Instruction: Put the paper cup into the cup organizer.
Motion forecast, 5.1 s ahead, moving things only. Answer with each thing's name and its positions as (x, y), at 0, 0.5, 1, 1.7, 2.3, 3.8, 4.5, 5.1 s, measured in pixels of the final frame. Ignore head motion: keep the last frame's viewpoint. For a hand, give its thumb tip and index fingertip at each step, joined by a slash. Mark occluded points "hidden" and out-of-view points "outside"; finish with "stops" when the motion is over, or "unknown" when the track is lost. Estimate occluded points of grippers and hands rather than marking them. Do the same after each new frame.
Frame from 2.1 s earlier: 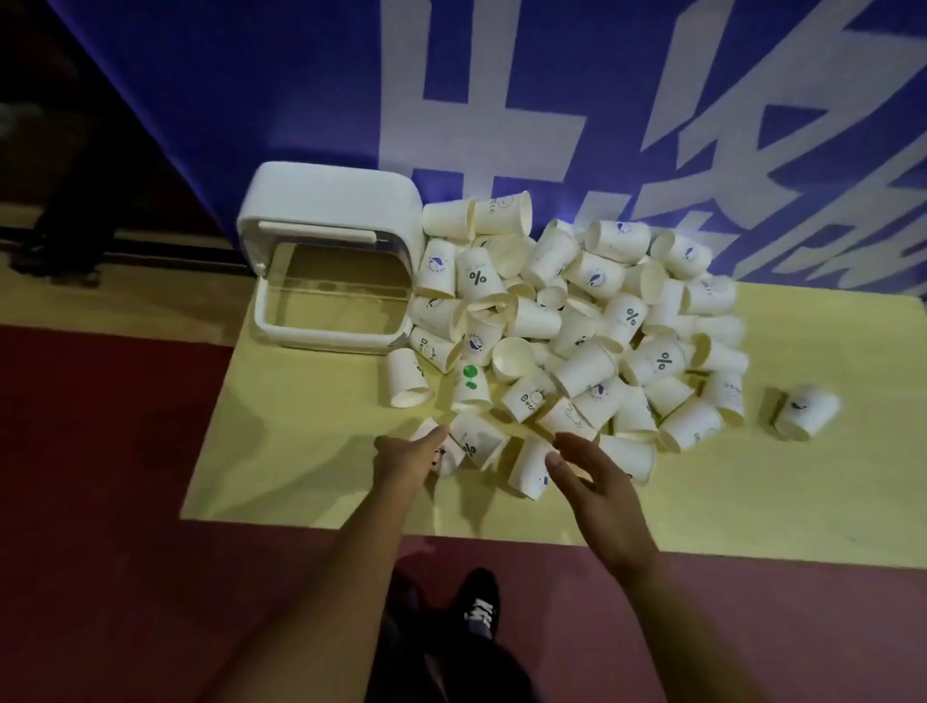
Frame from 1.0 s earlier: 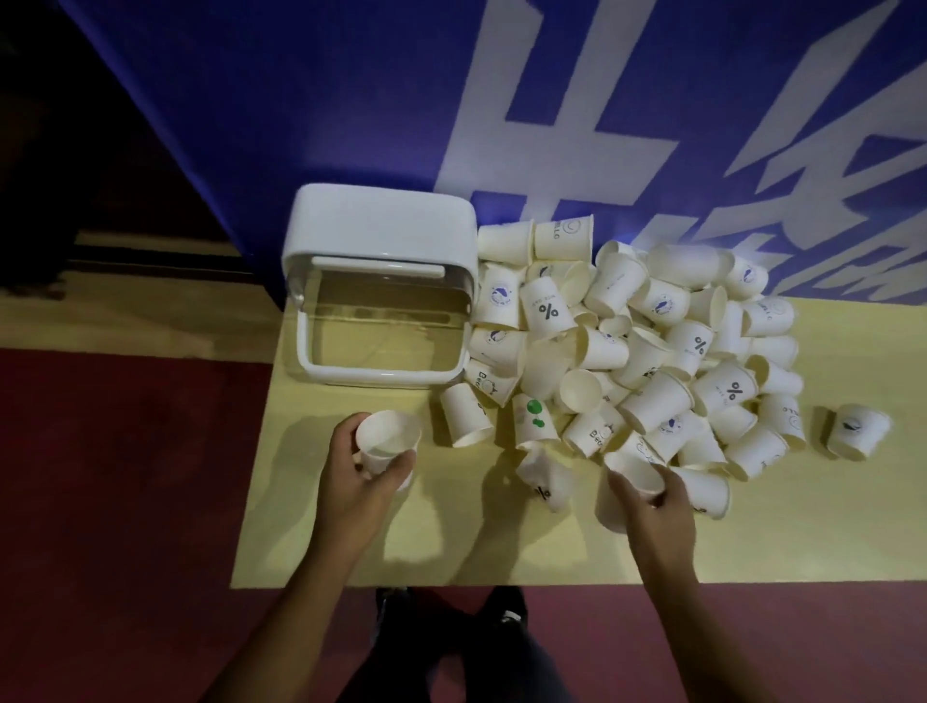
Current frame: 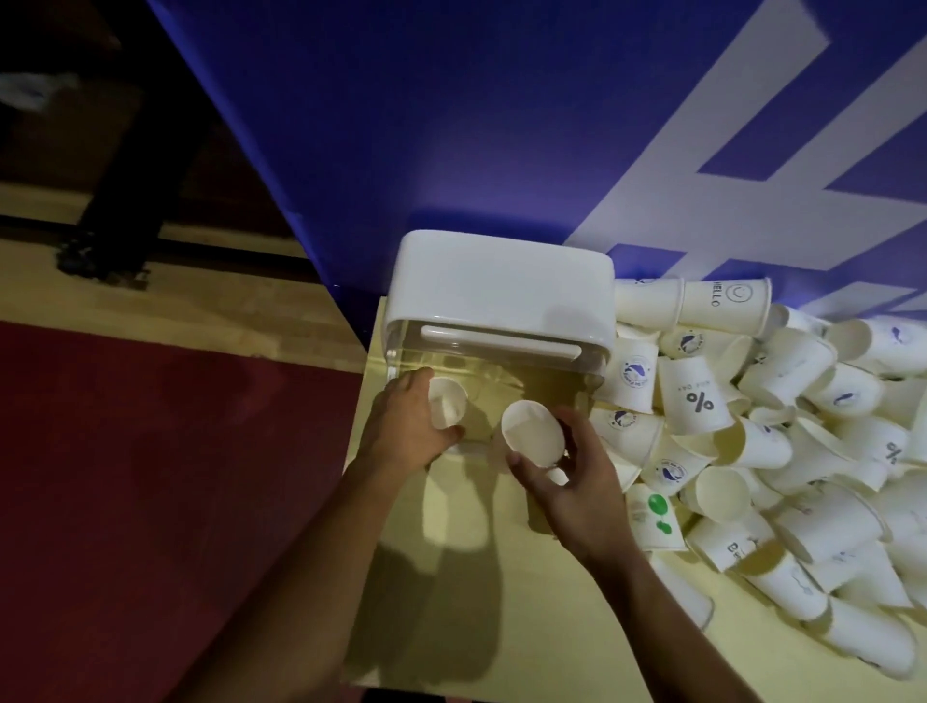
white paper cup: (532, 438) (448, 396) (436, 406) (419, 408) (419, 408) (419, 408) hidden hidden
white paper cup: (788, 367) (788, 367) (788, 367) (788, 367) (784, 363) (830, 391) (494, 443) (434, 396)
white paper cup: (898, 403) (898, 403) (898, 403) (898, 403) (898, 403) outside (702, 471) (547, 470)
left hand: (466, 432)/(439, 376) (396, 391)/(401, 365) (410, 393)/(420, 378) (551, 463)/(564, 426) (833, 389)/(796, 318) outside/(880, 353) (537, 498)/(498, 410) (446, 424)/(424, 365)
right hand: (511, 456)/(540, 417) (429, 417)/(468, 371) (412, 428)/(453, 374) (559, 511)/(586, 478) (904, 599)/(919, 578) outside (681, 515)/(733, 430) (516, 502)/(565, 433)

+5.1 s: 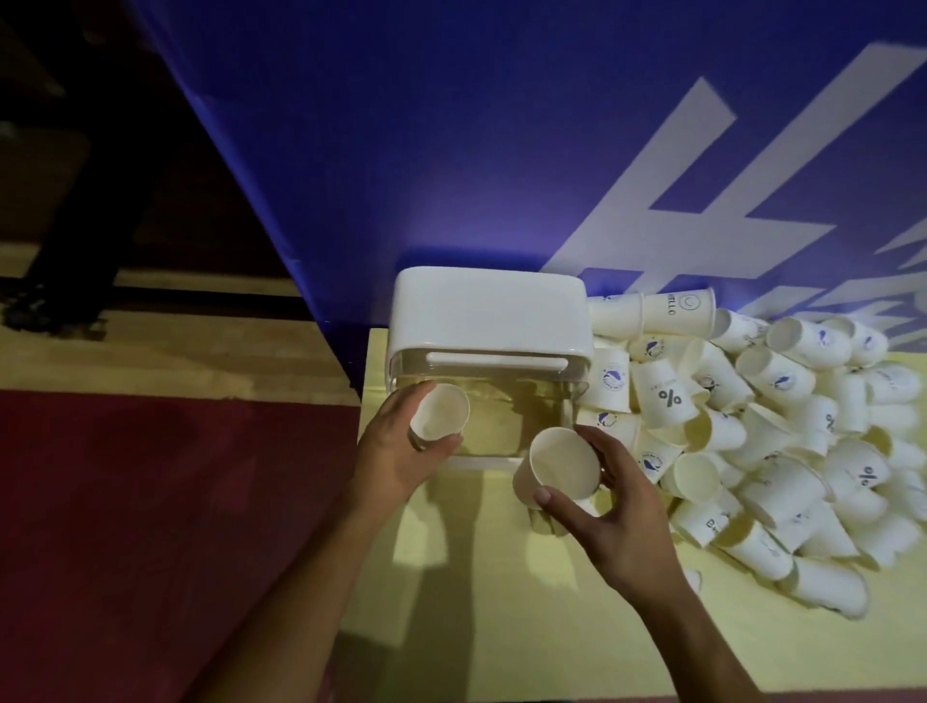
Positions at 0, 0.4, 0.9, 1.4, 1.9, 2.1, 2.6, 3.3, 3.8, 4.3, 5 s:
white paper cup: (559, 467) (551, 458) (441, 418) (437, 426) (423, 426) (423, 426) (423, 426) (423, 426) (423, 426) hidden hidden
paper cup with HELLO smiley: (678, 312) (678, 312) (678, 312) (678, 312) (678, 312) (678, 312) (682, 315) (710, 320) (678, 348) (576, 413) (436, 416)
paper cup with blue logo: (810, 342) (810, 342) (810, 342) (810, 342) (810, 342) (810, 342) (810, 342) (818, 346) (859, 335) (820, 385) (549, 466)
left hand: (459, 438)/(433, 386) (455, 454)/(433, 400) (393, 419)/(396, 390) (417, 431)/(418, 400) (437, 434)/(427, 398) (586, 423)/(580, 379) (731, 347)/(718, 287) (803, 352)/(770, 288) (777, 379)/(734, 316) (666, 458)/(612, 379) (458, 454)/(422, 397)
right hand: (540, 495)/(572, 432) (528, 485)/(560, 430) (415, 446)/(453, 391) (419, 450)/(449, 391) (477, 461)/(514, 403) (629, 449)/(656, 402) (884, 460)/(889, 431) (833, 389)/(838, 330) (858, 368)/(888, 321) (843, 402)/(841, 336) (534, 491)/(560, 431)

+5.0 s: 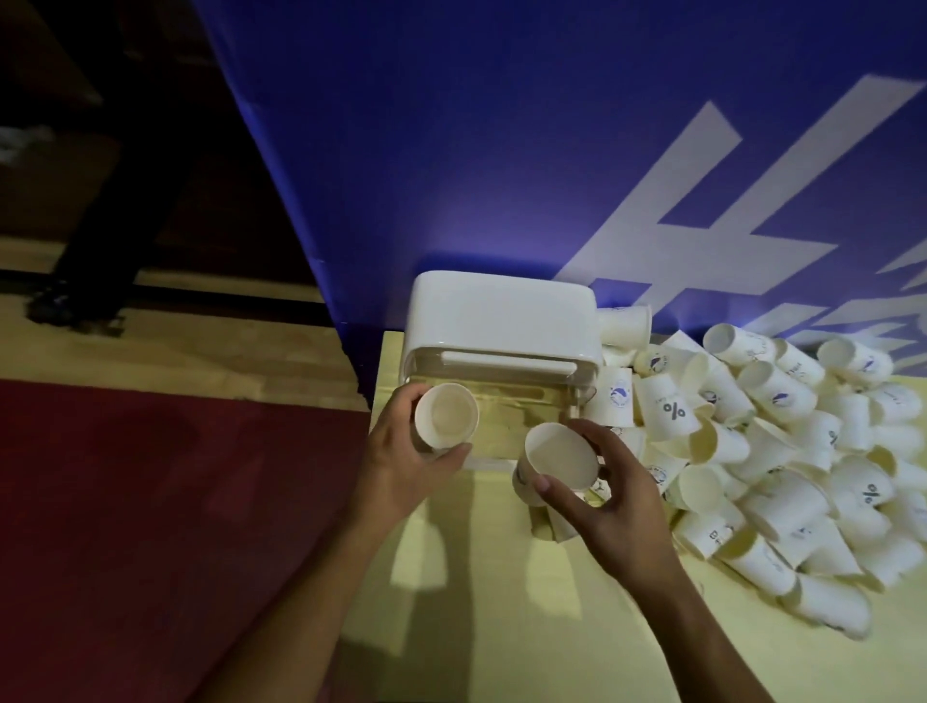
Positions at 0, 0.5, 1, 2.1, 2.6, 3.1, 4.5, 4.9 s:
paper cup with blue logo: (555, 462) (551, 453) (451, 414) (446, 426) stops
paper cup with blue logo: (778, 391) (778, 391) (778, 391) (778, 391) (782, 396) (776, 384) (554, 432) (405, 432)
paper cup with HELLO smiley: (891, 403) (891, 403) (891, 403) (891, 403) (891, 403) (880, 407) (760, 410) (541, 435)
left hand: (466, 450)/(434, 394) (464, 448)/(437, 396) (411, 432)/(408, 394) (648, 394)/(647, 358) (838, 426)/(851, 377) (852, 401)/(850, 348) (647, 463)/(611, 399) (438, 463)/(411, 404)
right hand: (540, 483)/(566, 429) (526, 475)/(558, 427) (429, 439)/(461, 389) (688, 441)/(720, 399) outside outside (773, 441)/(788, 377) (529, 472)/(558, 405)

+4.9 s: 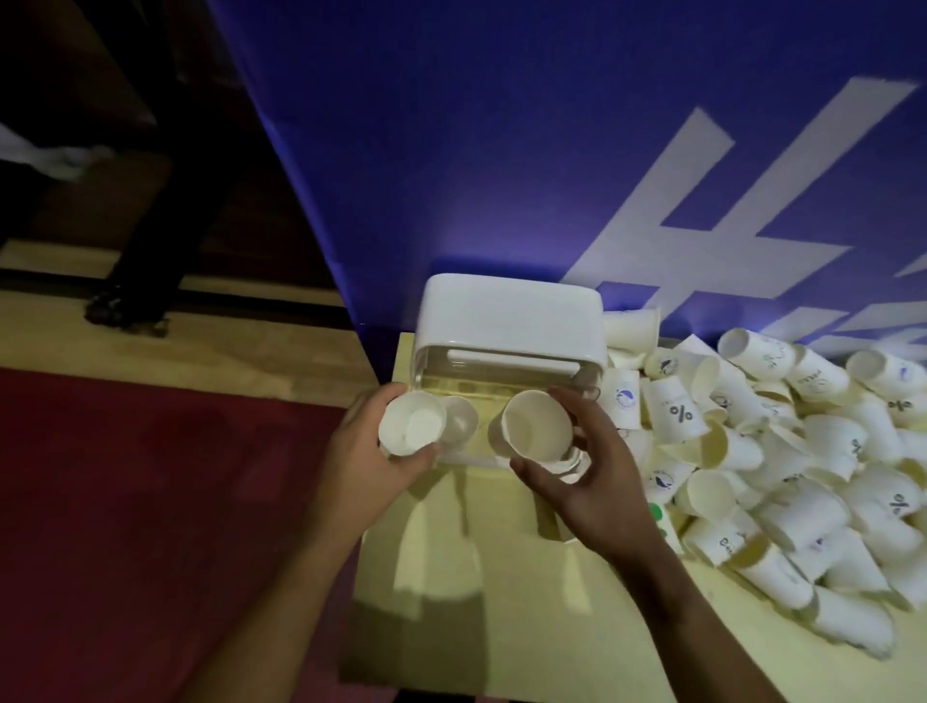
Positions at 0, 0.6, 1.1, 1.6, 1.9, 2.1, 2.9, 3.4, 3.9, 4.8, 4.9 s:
paper cup with blue logo: (411, 425) (456, 418) hidden hidden hidden hidden hidden hidden hidden hidden hidden
paper cup with HELLO smiley: (533, 428) (551, 450) (462, 414) (458, 419) (459, 420) (460, 420) (433, 416) stops
paper cup with cartoon print: (756, 354) (756, 354) (756, 354) (756, 354) (756, 354) (756, 354) (756, 354) (756, 354) (763, 353) (786, 357) (749, 364)
white paper cup: (873, 425) (873, 425) (873, 425) (873, 425) (873, 425) (873, 425) (873, 425) (873, 425) (887, 417) outside (904, 382)
left hand: (436, 451)/(412, 395) (472, 438)/(451, 391) (430, 432)/(424, 393) (422, 396)/(437, 412) (432, 416)/(439, 401) (435, 420)/(437, 402) (820, 426)/(816, 375) (861, 409)/(857, 366) (770, 367)/(794, 344) (819, 386)/(785, 319) (781, 398)/(745, 328)
right hand: (518, 461)/(549, 398) (525, 474)/(562, 414) (437, 434)/(475, 382) (436, 436)/(468, 383) (438, 442)/(468, 387) (434, 442)/(463, 385) (849, 493)/(857, 467) outside (891, 421)/(905, 399) (905, 402)/outside (872, 407)/(899, 352)

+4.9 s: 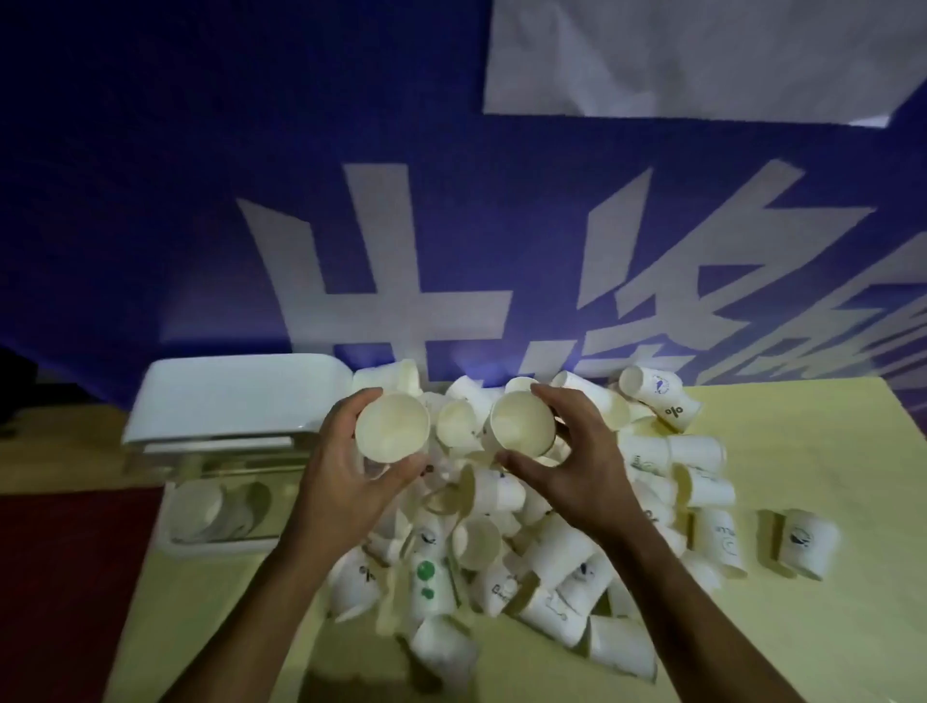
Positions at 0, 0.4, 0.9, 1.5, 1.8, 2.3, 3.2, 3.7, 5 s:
paper cup with cartoon print: (392, 429) (124, 535) (104, 528) (174, 520) hidden hidden hidden hidden hidden
white paper cup: (521, 426) (283, 511) (202, 550) (199, 528) (156, 517) (195, 513) (169, 522) stops
paper cup with percent sign: (577, 470) (577, 470) (577, 470) (577, 470) (577, 470) (577, 470) (577, 470) (589, 465) (476, 411)
paper cup with HELLO smiley: hidden hidden hidden hidden hidden hidden hidden (658, 487) (581, 397)
left hand: (420, 460)/(382, 394) (149, 572)/(114, 497) (117, 556)/(96, 495) (192, 546)/(165, 493) (155, 557)/(149, 499) (130, 519)/(155, 490) (372, 478)/(381, 430) (614, 476)/(579, 431) (514, 440)/(468, 380)
right hand: (499, 456)/(530, 393) (229, 559)/(278, 480) (129, 598)/(191, 513) (126, 568)/(184, 499) (84, 559)/(147, 489) (131, 551)/(184, 484) (431, 529)/(470, 489) (697, 506)/(709, 488) (570, 425)/(600, 373)

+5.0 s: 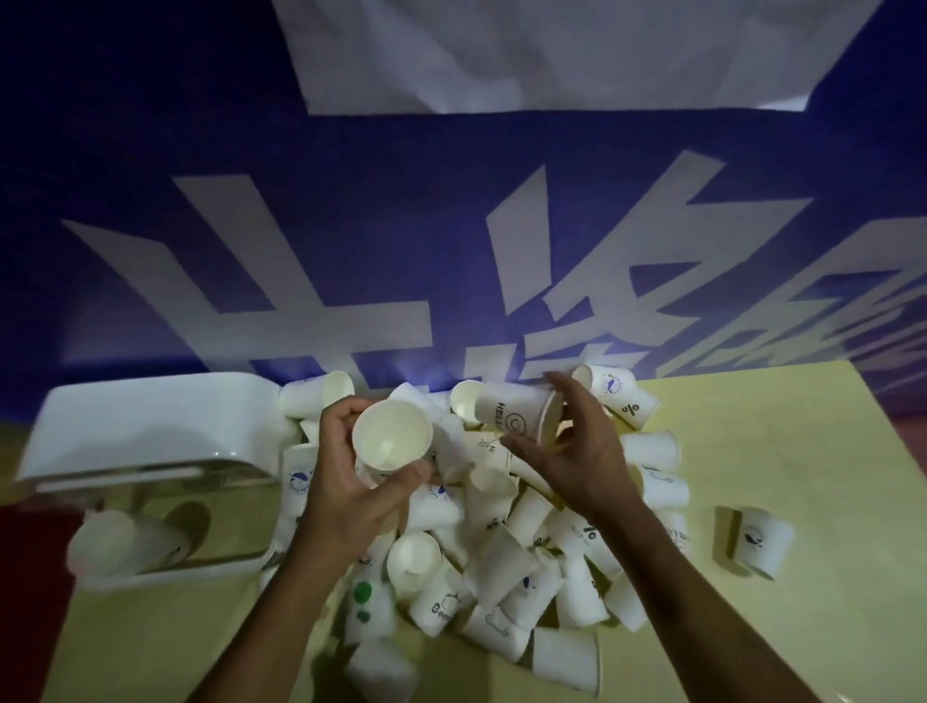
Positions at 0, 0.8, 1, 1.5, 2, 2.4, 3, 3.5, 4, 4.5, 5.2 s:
paper cup with percent sign: (391, 438) outside (11, 567) (111, 547) hidden hidden hidden hidden hidden hidden hidden
paper cup with HELLO smiley: (517, 412) (42, 576) (49, 580) (88, 570) (53, 559) (97, 548) (116, 542) (82, 550) (82, 550) hidden hidden
white paper cup: (650, 451) (650, 451) (650, 451) (650, 451) (650, 451) (650, 451) (650, 451) (650, 451) (650, 451) (650, 451) (672, 450)
left hand: (428, 471)/(379, 405) outside outside (101, 585)/(77, 528) (58, 599)/(49, 536) (16, 553)/(50, 526) (43, 560)/(69, 519) (55, 538)/(82, 499) (446, 544)/(451, 488) (730, 506)/(718, 466) (679, 467)/(669, 430)
right hand: (505, 442)/(540, 384) outside/(19, 540) outside/(31, 540) (3, 626)/(73, 534) outside/(38, 523) outside/(69, 519) (25, 593)/(102, 509) (110, 567)/(167, 512) (498, 593)/(527, 549) (779, 548)/(791, 536) (746, 516)/(774, 540)

